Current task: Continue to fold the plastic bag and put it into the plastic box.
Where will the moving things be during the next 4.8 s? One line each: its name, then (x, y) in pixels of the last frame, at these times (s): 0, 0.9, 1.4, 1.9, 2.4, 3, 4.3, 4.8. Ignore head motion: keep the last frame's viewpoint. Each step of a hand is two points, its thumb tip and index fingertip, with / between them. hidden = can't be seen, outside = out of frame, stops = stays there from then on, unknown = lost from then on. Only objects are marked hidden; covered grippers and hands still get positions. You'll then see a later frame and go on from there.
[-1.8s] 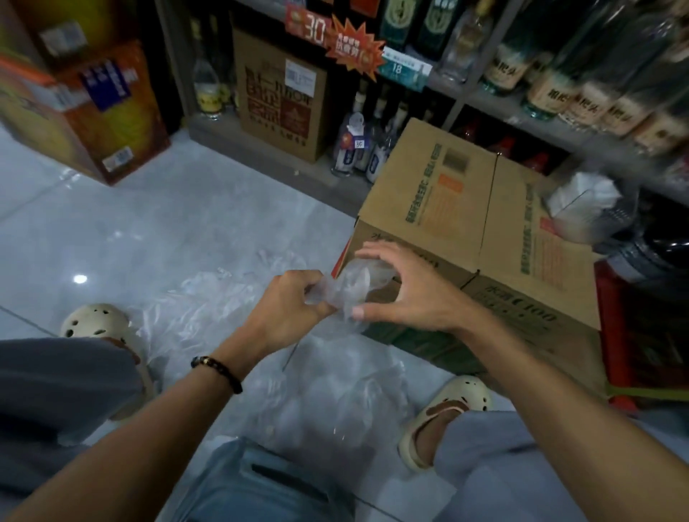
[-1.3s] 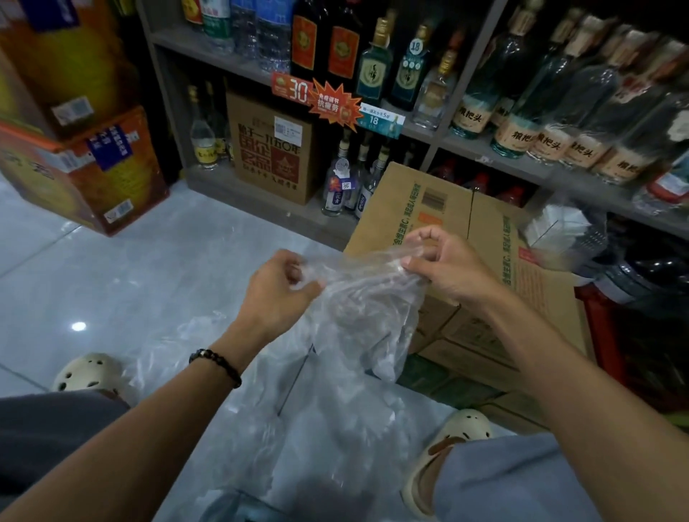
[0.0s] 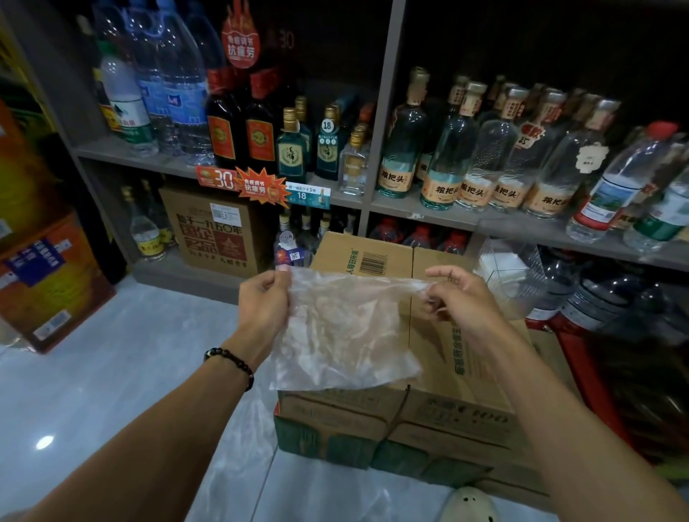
clear plastic bag: (344, 326) (355, 315) (355, 303) (341, 318) (361, 334) (352, 335) (382, 336) (383, 334)
left hand: (284, 263)/(288, 295) (334, 352)/(326, 313) (324, 368)/(312, 316) (306, 365)/(312, 353) (335, 392)/(332, 333) (306, 399)/(319, 338) (335, 353)/(332, 329) (341, 350)/(336, 331)
right hand: (428, 294)/(422, 275) (423, 338)/(422, 312) (311, 314)/(313, 286) (370, 314)/(372, 291) (387, 358)/(385, 367) (364, 316)/(364, 323) (426, 326)/(436, 299) (418, 344)/(415, 346)

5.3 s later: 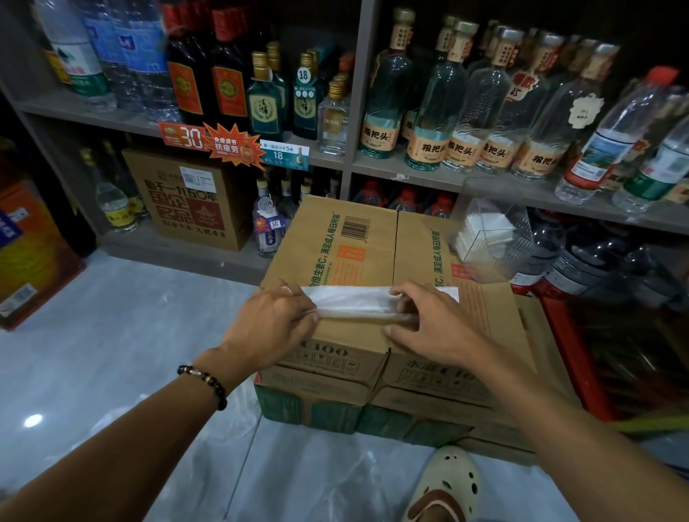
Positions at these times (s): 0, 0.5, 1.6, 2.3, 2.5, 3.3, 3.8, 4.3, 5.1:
clear plastic bag: (361, 301) (351, 297) (352, 297) (351, 298) (349, 292) (377, 300) (357, 313) (372, 316) (348, 304)
left hand: (317, 312)/(312, 316) (304, 291)/(297, 277) (307, 318)/(300, 296) (297, 336)/(295, 327) (304, 330)/(297, 312) (341, 365)/(357, 302) (318, 335)/(301, 276) (351, 341)/(346, 289) (415, 346)/(403, 302)
right hand: (385, 325)/(387, 299) (391, 288)/(387, 296) (363, 321)/(368, 281) (334, 333)/(329, 310) (332, 319)/(323, 321) (385, 300)/(383, 314) (362, 305)/(368, 321) (377, 297)/(370, 297) (390, 364)/(400, 305)

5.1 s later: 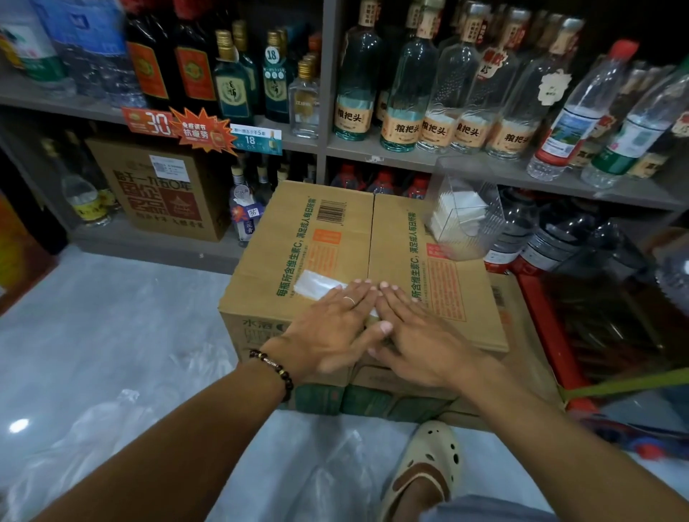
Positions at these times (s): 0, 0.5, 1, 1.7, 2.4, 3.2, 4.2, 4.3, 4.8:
clear plastic bag: (323, 286) (351, 297) (335, 302) (325, 298) (317, 296) (305, 299) (308, 293) (326, 284) (481, 207)
left hand: (388, 323)/(378, 282) (338, 318)/(329, 272) (325, 351)/(322, 311) (297, 349)/(311, 305) (318, 331)/(313, 298) (267, 359)/(280, 311) (284, 291)/(282, 299) (303, 280)/(302, 288) (425, 221)/(425, 182)
right hand: (366, 343)/(375, 285) (367, 339)/(373, 284) (369, 334)/(366, 333) (328, 278)/(313, 281) (320, 321)/(325, 277) (316, 323)/(323, 277) (314, 290)/(309, 285) (331, 282)/(328, 281) (491, 205)/(495, 216)

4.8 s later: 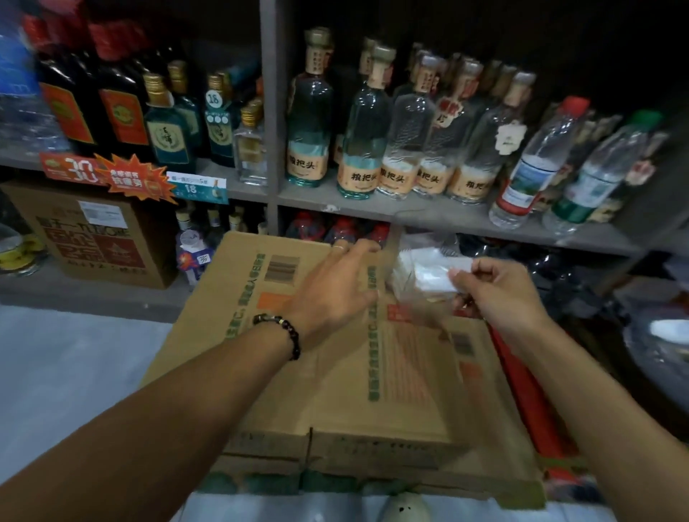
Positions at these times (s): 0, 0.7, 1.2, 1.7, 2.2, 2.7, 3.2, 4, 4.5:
clear plastic bag: (441, 273) (429, 258) (425, 257) (422, 262) stops
left hand: (381, 289)/(381, 244) (410, 277)/(408, 236) (410, 272)/(408, 233) (411, 269)/(410, 228) (388, 287)/(385, 257) (246, 521)/(226, 501) outside outside outside
right hand: (452, 273)/(457, 287) (451, 233)/(454, 241) (427, 271)/(422, 269) (420, 264)/(432, 270) (418, 273)/(421, 246) (279, 422)/(293, 383) outside outside outside

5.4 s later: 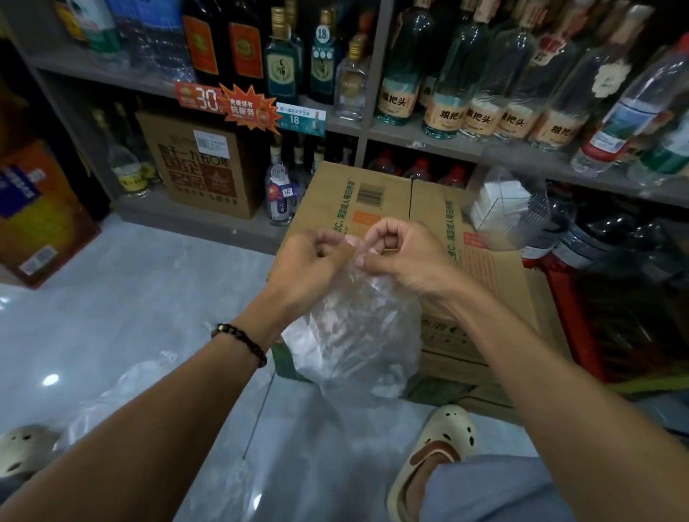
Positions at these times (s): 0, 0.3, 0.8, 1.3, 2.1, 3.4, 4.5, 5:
clear plastic bag: (355, 328) (361, 288) (361, 247) (380, 215) (390, 231) (392, 253) (372, 250) (391, 251)
left hand: (352, 234)/(347, 250) (325, 196)/(327, 211) (306, 171)/(309, 185) (308, 170)/(311, 184) (351, 267)/(355, 226) (358, 308)/(353, 259) (345, 258)/(350, 240) (346, 264)/(348, 239)
right hand: (352, 266)/(361, 249) (400, 285)/(390, 259) (430, 262)/(433, 259) (448, 185)/(449, 190) (460, 256)/(447, 252) (406, 292)/(400, 295) (393, 249)/(387, 254) (367, 266)/(376, 238)

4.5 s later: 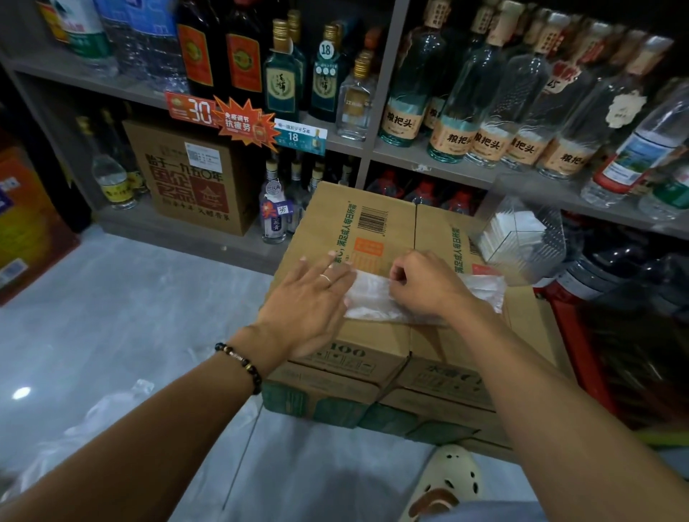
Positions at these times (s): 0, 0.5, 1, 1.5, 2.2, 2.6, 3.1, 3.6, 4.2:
clear plastic bag: (382, 297) (398, 297) (398, 302) (400, 295) (389, 289) (397, 289) (390, 288) (390, 297) (375, 310)
left hand: (347, 295)/(352, 273) (348, 304)/(350, 270) (352, 303)/(349, 271) (365, 314)/(356, 293) (336, 280)/(338, 257) (348, 300)/(343, 273) (346, 301)/(342, 272) (330, 347)/(323, 321) (341, 360)/(347, 281)
right hand: (399, 284)/(392, 290) (370, 302)/(380, 270) (431, 335)/(425, 306) (436, 306)/(433, 313) (436, 285)/(432, 297) (451, 278)/(448, 282) (381, 312)/(380, 275) (407, 315)/(407, 294) (392, 322)/(391, 343)

